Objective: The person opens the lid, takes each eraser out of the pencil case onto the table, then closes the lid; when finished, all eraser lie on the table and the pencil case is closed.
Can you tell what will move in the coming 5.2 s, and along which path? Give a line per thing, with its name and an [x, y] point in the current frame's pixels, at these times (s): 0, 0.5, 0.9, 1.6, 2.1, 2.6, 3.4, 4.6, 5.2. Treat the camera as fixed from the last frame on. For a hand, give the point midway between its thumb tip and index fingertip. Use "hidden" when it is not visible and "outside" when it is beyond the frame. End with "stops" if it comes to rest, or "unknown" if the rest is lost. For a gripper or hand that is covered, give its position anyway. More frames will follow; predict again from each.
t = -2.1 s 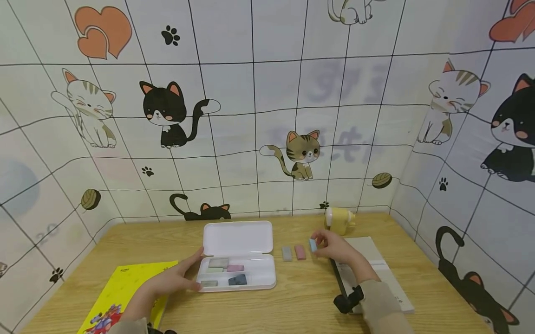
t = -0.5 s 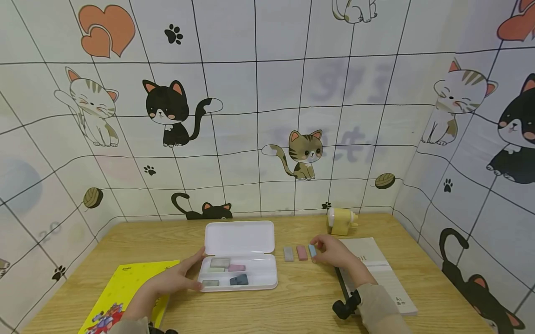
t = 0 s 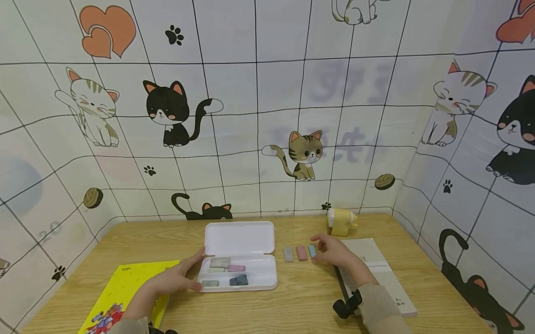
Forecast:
lilac-pink eraser: [237, 268] [237, 268] [237, 268] [237, 268] [237, 268] [236, 267] [236, 267] [263, 253] [275, 254]
right hand: [315, 251] [293, 245] [266, 251] [243, 261] [240, 265] [236, 268] [239, 270] [265, 254] [276, 255]

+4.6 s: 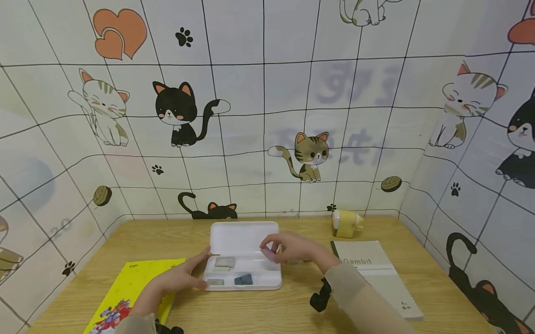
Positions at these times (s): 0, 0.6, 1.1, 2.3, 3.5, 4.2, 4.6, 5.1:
lilac-pink eraser: [268, 253] [280, 255] [293, 255] [320, 252] [329, 253] stops
right hand: [270, 255] [281, 256] [295, 258] [322, 253] [330, 254] [330, 255] [327, 251] [292, 255]

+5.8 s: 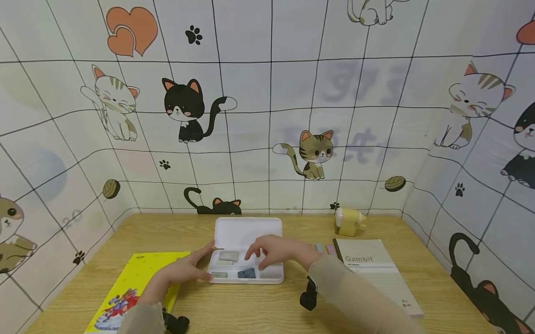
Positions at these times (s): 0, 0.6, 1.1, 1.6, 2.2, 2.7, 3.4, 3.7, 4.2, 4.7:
dark blue eraser: [247, 274] [247, 274] [246, 273] [246, 274] [245, 273] [243, 268] [260, 256] [271, 253] [286, 253] [296, 256]
right hand: [256, 265] [250, 274] [249, 275] [249, 275] [247, 275] [245, 270] [261, 257] [272, 255] [287, 256] [297, 259]

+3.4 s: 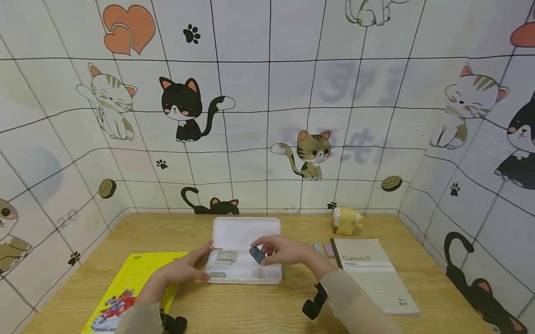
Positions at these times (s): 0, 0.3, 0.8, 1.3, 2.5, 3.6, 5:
dark blue eraser: [257, 255] [269, 253] [284, 253] [294, 255] [296, 268] stops
right hand: [259, 257] [270, 255] [285, 255] [295, 258] [296, 269] [298, 274] [244, 254]

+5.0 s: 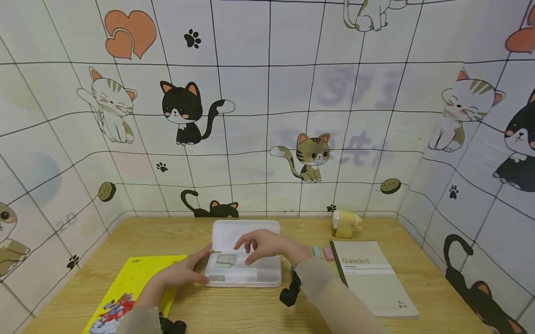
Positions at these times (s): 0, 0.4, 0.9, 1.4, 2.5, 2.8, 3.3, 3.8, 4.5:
narrow gray-green eraser: [217, 278] [217, 278] [217, 278] [217, 277] [217, 278] [218, 277] [229, 265] [242, 262] [273, 262]
right hand: [244, 257] [228, 265] [223, 274] [221, 278] [221, 278] [223, 278] [233, 266] [246, 262] [276, 263]

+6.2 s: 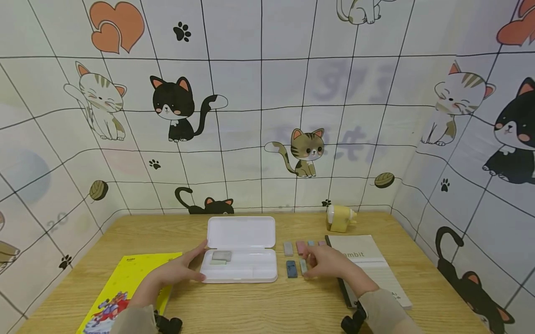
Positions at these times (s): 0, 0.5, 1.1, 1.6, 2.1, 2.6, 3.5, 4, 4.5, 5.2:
wide gray eraser: [222, 255] [222, 255] [222, 255] [222, 255] [222, 255] [220, 255] [221, 254] [226, 255] [240, 248] [258, 249]
right hand: [306, 269] [307, 271] [272, 253] [238, 252] [226, 256] [225, 259] [226, 259] [231, 257] [243, 250] [259, 251]

